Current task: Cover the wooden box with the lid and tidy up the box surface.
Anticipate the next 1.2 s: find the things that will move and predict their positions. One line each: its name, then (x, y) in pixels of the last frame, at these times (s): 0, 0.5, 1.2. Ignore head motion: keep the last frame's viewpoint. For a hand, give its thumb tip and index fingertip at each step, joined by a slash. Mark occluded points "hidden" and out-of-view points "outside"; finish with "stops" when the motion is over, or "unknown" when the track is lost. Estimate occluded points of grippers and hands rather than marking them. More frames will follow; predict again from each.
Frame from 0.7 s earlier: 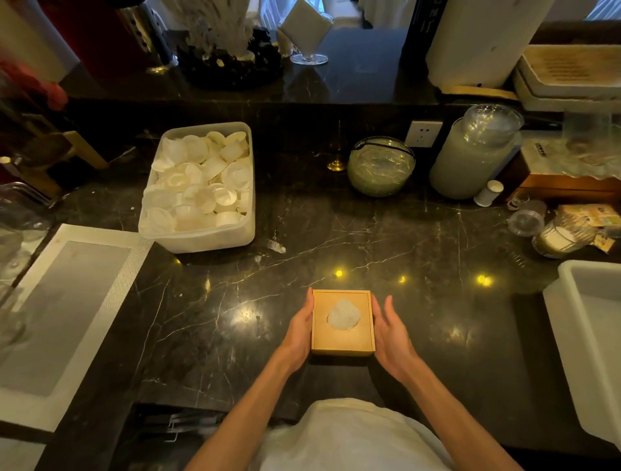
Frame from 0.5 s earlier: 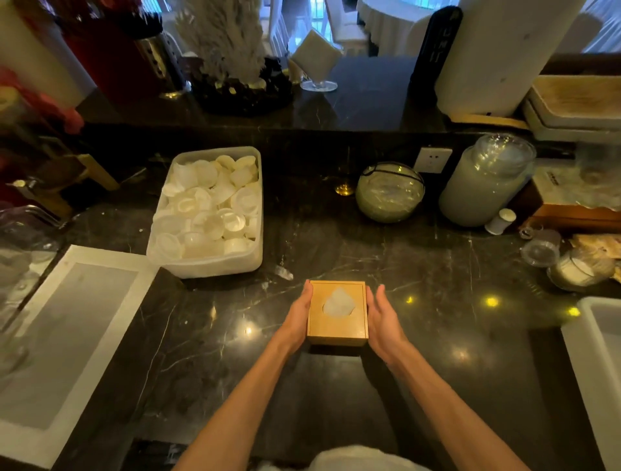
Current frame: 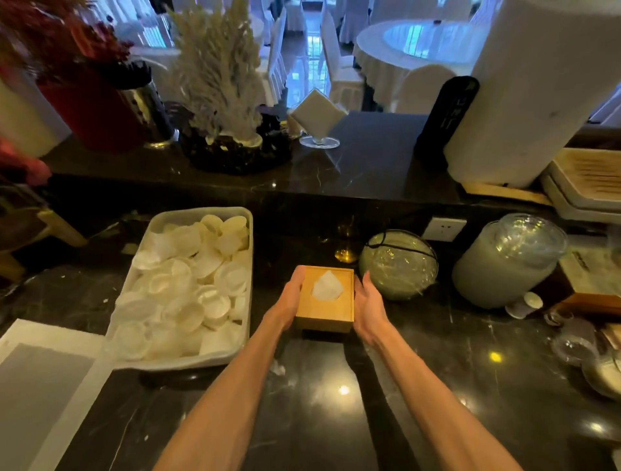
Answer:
left hand: (306, 269)/(325, 283) (307, 271)/(303, 275) (315, 346)/(311, 309)
right hand: (366, 272)/(340, 274) (361, 278)/(338, 282) (331, 347)/(342, 313)

